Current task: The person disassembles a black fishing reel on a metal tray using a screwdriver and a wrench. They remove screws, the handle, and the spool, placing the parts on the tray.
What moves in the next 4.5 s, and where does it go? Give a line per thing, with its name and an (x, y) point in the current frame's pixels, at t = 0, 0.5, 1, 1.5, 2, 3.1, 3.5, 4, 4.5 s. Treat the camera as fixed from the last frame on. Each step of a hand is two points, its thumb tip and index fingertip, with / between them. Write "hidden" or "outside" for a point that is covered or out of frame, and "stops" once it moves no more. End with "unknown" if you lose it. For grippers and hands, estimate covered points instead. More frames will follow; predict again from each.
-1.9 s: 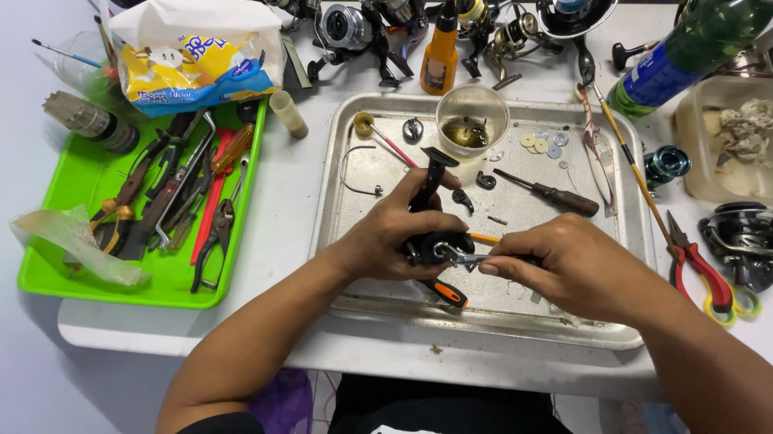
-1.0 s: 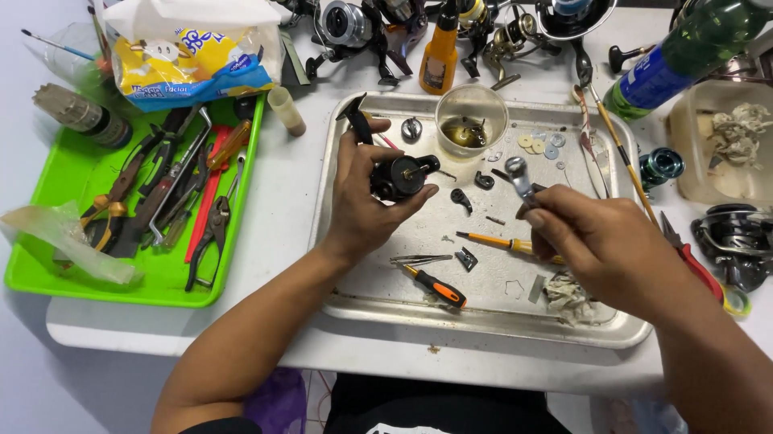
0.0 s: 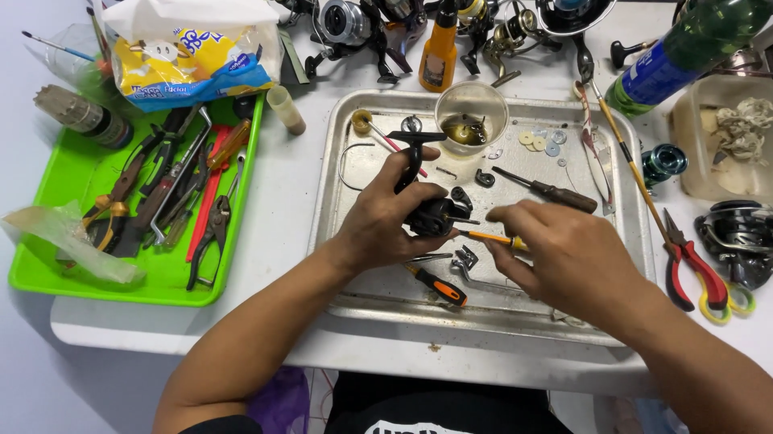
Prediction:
black fishing reel body: (411, 205) (423, 211) (423, 210) (420, 209) (420, 209) (419, 210) (421, 211) (419, 210) (399, 191)
black reel rotor: (435, 217) (444, 233) (444, 232) (442, 229) (442, 227) (441, 228) (445, 229) (445, 227) (428, 200)
small metal nut: hidden hidden hidden hidden hidden hidden (462, 230) (467, 230) (510, 196)
left hand: (456, 232)/(442, 193) (460, 239)/(455, 207) (460, 236)/(457, 204) (458, 238)/(457, 203) (460, 237)/(455, 202) (460, 236)/(454, 202) (462, 235)/(458, 202) (461, 235)/(457, 201) (450, 222)/(433, 175)
right hand: (491, 246)/(493, 218) (458, 235)/(463, 226) (454, 248)/(466, 229) (452, 250)/(460, 226) (452, 247)/(459, 221) (458, 239)/(461, 218) (455, 234)/(465, 220) (460, 236)/(468, 221) (512, 204)/(520, 196)

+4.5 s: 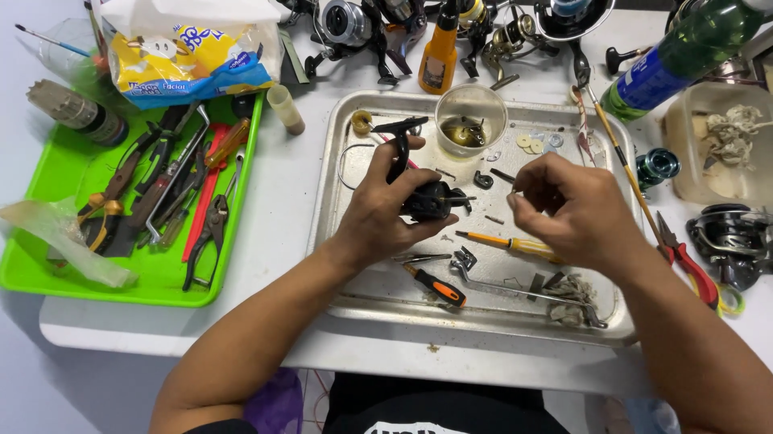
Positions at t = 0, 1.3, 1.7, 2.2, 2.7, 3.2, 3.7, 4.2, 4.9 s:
black fishing reel body: (402, 190) (441, 243) (432, 237) (381, 172) (392, 204) (388, 202) (385, 200) stops
black reel rotor: (431, 200) (459, 256) (530, 199) (522, 163) (515, 171) (505, 187) (477, 208) (468, 219) (464, 213)
small metal nut: (512, 197) (531, 163) stops
left hand: (453, 222)/(437, 175) (453, 304)/(483, 223) (445, 291)/(460, 233) (334, 149)/(397, 140) (415, 222)/(396, 219) (411, 227)/(387, 205) (437, 222)/(428, 185) (459, 250)/(461, 171) (264, 310)/(239, 249)
right hand: (513, 205)/(521, 197) (465, 289)/(451, 222) (531, 255)/(540, 150) (519, 205)/(532, 118) (514, 215)/(519, 126) (510, 228)/(507, 141) (476, 247)/(478, 164) (466, 254)/(468, 176) (463, 248)/(467, 177)

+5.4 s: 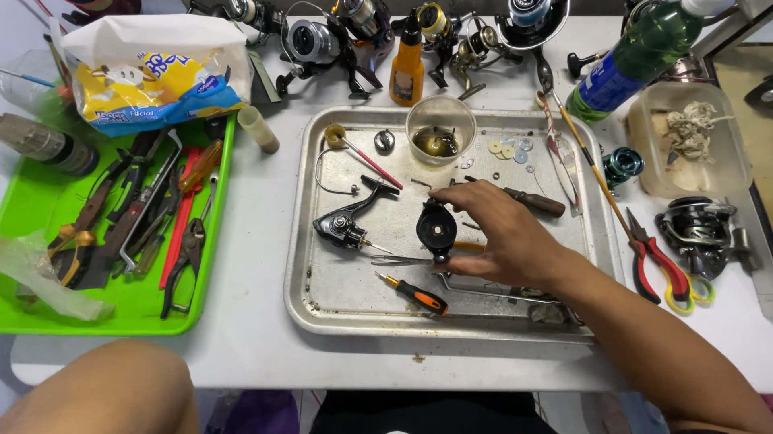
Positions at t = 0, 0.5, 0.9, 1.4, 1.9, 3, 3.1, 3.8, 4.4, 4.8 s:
black reel rotor: (436, 228) (438, 229) (439, 227) (436, 221) (443, 222) (417, 196) (393, 182) (367, 193) stops
right hand: (439, 263)/(434, 195) (439, 266)/(435, 196) (439, 264)/(435, 193) (437, 257)/(435, 188) (441, 260)/(442, 186) (448, 256)/(454, 174) (464, 218)/(475, 203) (516, 197)/(527, 186) (565, 146)/(582, 141) (526, 193)/(535, 187)

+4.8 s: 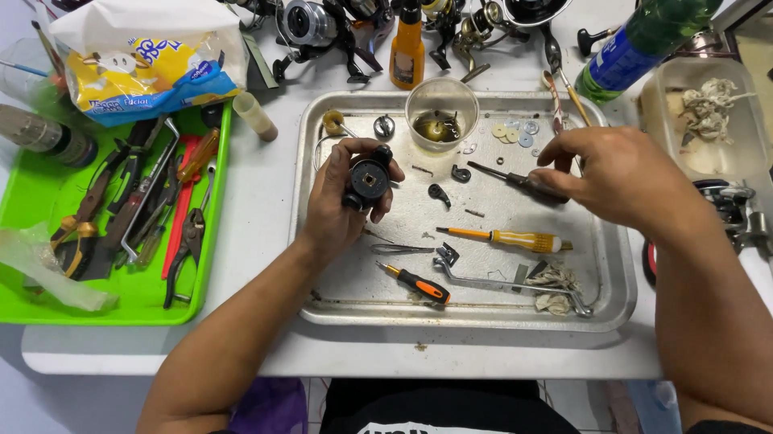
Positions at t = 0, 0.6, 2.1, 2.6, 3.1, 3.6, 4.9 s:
black reel rotor: (368, 178) (345, 171) (399, 207) (405, 215) (406, 215) (404, 211) (375, 201)
metal tweezers: (403, 248) (403, 248) (437, 217) (433, 222) (435, 228) (444, 219) (450, 102)
left hand: (339, 150)/(377, 153) (297, 143)/(356, 138) (399, 198)/(416, 173) (402, 196)/(427, 180) (403, 196)/(428, 186) (402, 190)/(424, 181) (338, 166)/(400, 171)
right hand: (533, 178)/(543, 171) (485, 271)/(489, 263) (452, 226)/(455, 215) (437, 229)/(432, 223) (437, 230)/(432, 225) (443, 224)/(438, 212) (454, 105)/(463, 100)

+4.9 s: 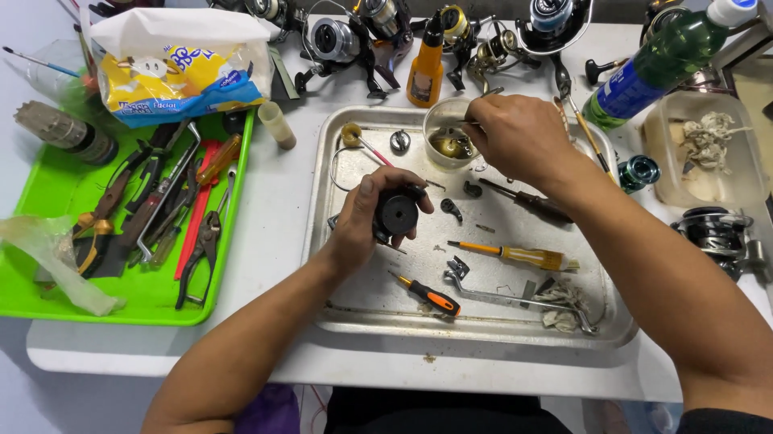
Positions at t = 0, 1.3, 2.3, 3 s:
black reel rotor: (397, 213) (441, 216) (329, 121) (352, 152)
metal tweezers: (469, 123) (494, 209) (503, 206) (504, 206)
left hand: (365, 179)/(422, 186) (438, 227)/(455, 184) (346, 133)/(310, 90) (362, 165)/(348, 136)
right hand: (471, 127)/(480, 122) (503, 211)/(498, 202) stops

